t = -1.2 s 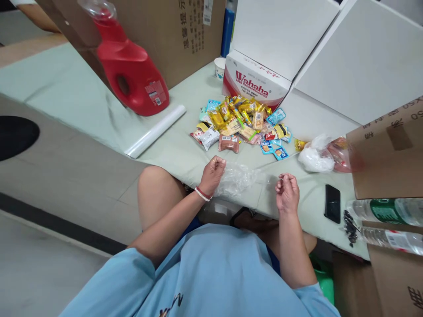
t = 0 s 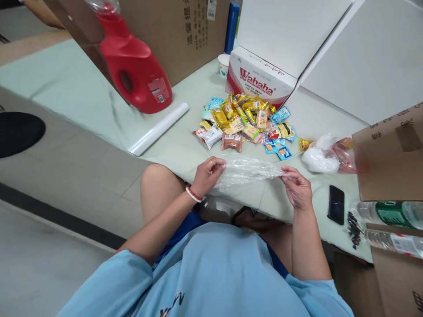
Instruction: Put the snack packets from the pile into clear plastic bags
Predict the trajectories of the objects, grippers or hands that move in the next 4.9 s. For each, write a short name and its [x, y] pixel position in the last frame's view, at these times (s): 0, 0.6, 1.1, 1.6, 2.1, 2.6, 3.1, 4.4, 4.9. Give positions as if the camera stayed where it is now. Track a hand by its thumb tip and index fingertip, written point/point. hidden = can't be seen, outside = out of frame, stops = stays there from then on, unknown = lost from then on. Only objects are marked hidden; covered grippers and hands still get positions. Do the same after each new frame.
clear plastic wrap sheet: [248, 172] [266, 204] [267, 198] [260, 190] [247, 183] [249, 182] [246, 181] [248, 178] [246, 181]
left hand: [225, 167]/[227, 167] [255, 201]/[253, 201] [249, 177]/[247, 179] [252, 180]/[245, 173] [238, 183]/[245, 163] [219, 184]/[219, 179] [249, 199]/[250, 201] [239, 159]/[241, 153] [237, 166]/[239, 156]
right hand: [283, 178]/[284, 177] [282, 193]/[285, 186] [295, 194]/[289, 198] [272, 189]/[270, 190] [256, 172]/[253, 172] [264, 160]/[271, 161] [257, 159]/[260, 159] [254, 208]/[247, 190] [249, 138]/[251, 127]

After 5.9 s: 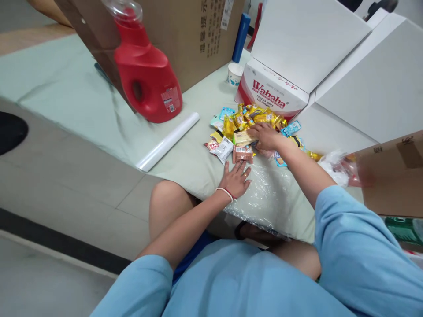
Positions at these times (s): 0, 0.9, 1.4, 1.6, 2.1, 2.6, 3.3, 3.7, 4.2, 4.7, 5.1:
clear plastic wrap sheet: [262, 195] [259, 199] [256, 202] [254, 201] [254, 201] [254, 203] [252, 202] [253, 200] [251, 198] [254, 197] [257, 200]
green-edged wafer packet: [259, 134] [266, 180] [257, 188] [256, 188] [259, 190] [259, 190] [251, 188] [260, 190] [249, 184] [255, 187] [255, 188]
green-edged wafer packet: [243, 137] [243, 137] [243, 137] [243, 137] [241, 136] [272, 175] [250, 185] [260, 187] [249, 181] [256, 184] [256, 185]
left hand: [250, 180]/[251, 168] [248, 175]/[249, 164] [246, 173]/[246, 162] [243, 176]/[248, 167] [243, 176]/[246, 166] [243, 176]/[247, 165] [243, 176]/[246, 165] [243, 176]/[246, 165] [239, 171]/[243, 163] [222, 215]/[230, 203] [232, 203]/[236, 195]
right hand: [255, 146]/[245, 132] [267, 179]/[262, 179] [254, 195]/[254, 183] [254, 197]/[253, 183] [247, 139]/[239, 135] [274, 175]/[266, 168] [251, 195]/[251, 181] [264, 196]/[261, 184] [252, 191]/[249, 176] [269, 232]/[265, 217] [273, 199]/[271, 189]

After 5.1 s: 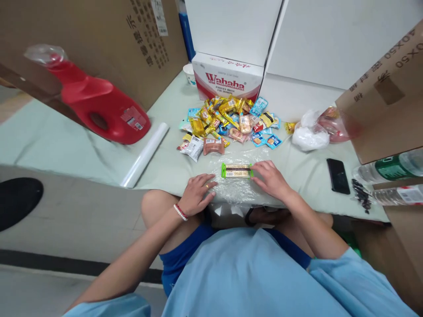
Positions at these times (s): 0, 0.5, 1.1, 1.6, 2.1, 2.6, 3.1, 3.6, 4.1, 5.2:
clear plastic wrap sheet: [238, 183] [237, 184] [237, 184] [241, 184] [241, 169] [238, 166] [238, 167] [233, 170] [246, 170] [234, 171]
green-edged wafer packet: [237, 173] [231, 172] [236, 174] [241, 174] [241, 174] [241, 174] [240, 171] [235, 171] [247, 171] [234, 171]
green-edged wafer packet: [237, 171] [231, 169] [236, 172] [241, 171] [241, 171] [241, 171] [240, 169] [236, 169] [247, 169] [234, 170]
left hand: [214, 192]/[218, 185] [217, 182]/[221, 171] [218, 188]/[222, 173] [215, 195]/[219, 185] [218, 177]/[218, 178] [215, 170]/[214, 174] [220, 165]/[219, 166] [213, 168]/[214, 167] [239, 170]/[243, 167] [229, 168]/[229, 165]
right hand: [252, 179]/[249, 170] [233, 178]/[234, 167] [238, 179]/[236, 167] [264, 204]/[258, 200] [262, 165]/[261, 168] [259, 155]/[256, 152] [237, 151]/[236, 152] [242, 177]/[234, 177] [250, 177]/[242, 178] [242, 167]/[237, 168]

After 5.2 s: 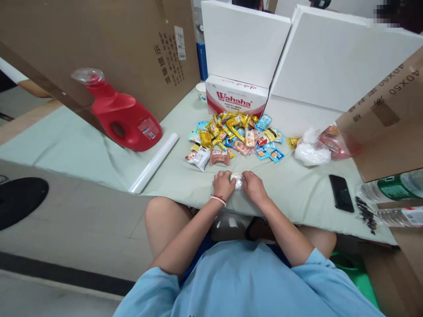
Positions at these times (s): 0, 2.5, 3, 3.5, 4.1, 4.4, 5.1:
clear plastic wrap sheet: [237, 181] [327, 135] [326, 133] [327, 136] [329, 140] stops
green-edged wafer packet: [237, 182] hidden hidden hidden [329, 141] stops
green-edged wafer packet: [237, 180] hidden hidden hidden [329, 139] stops
clear plastic wrap sheet: hidden hidden hidden hidden [239, 191] [247, 193] [254, 197]
crumpled plastic wrap wad: hidden hidden hidden hidden [271, 182] [283, 151] [283, 151]
left hand: [232, 178]/[232, 176] [232, 193]/[234, 186] [232, 193]/[234, 187] [234, 192]/[236, 188] [243, 187]/[240, 190] [245, 187]/[245, 194] [248, 193]/[242, 194]
right hand: [245, 179]/[240, 180] [320, 137]/[317, 134] [317, 136]/[323, 129] unknown

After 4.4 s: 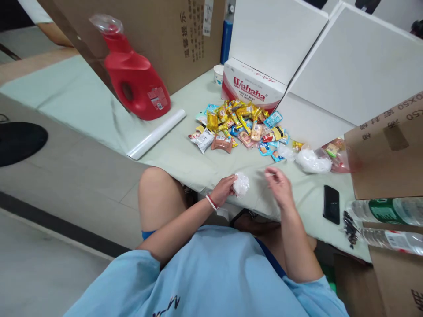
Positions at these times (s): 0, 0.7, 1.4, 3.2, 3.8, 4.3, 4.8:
clear plastic wrap sheet: [241, 183] [247, 189] [244, 188] hidden [262, 195] [256, 197] [259, 198]
left hand: [241, 176]/[240, 184] [242, 184]/[236, 183] [243, 179]/[238, 183] [242, 181]/[237, 180] [238, 184]/[232, 185] [238, 195]/[237, 185] [244, 185]/[243, 188]
right hand: [264, 175]/[265, 169] [258, 186]/[260, 188] [249, 189]/[249, 188] unknown

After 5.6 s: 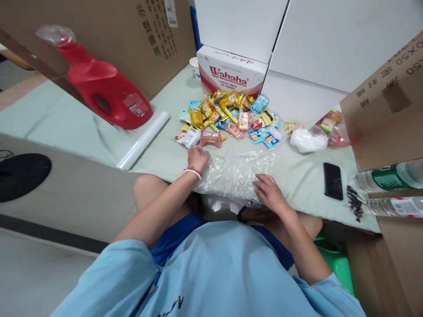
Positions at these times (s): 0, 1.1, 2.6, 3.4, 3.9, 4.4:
clear plastic wrap sheet: [235, 176] [252, 177] [238, 175] [229, 177] stops
blue snack packets: [264, 138] [263, 139] [268, 134] [233, 171] [235, 172] [238, 172]
left hand: [211, 152]/[209, 149] [229, 167]/[230, 161] [222, 175]/[227, 165] [216, 174]/[220, 159] [215, 179]/[219, 157] [209, 188]/[217, 164]
right hand: [257, 189]/[250, 184] [263, 143]/[273, 139] [265, 136]/[267, 134] [232, 178]/[232, 165] [238, 180]/[234, 164] [243, 181]/[235, 166]

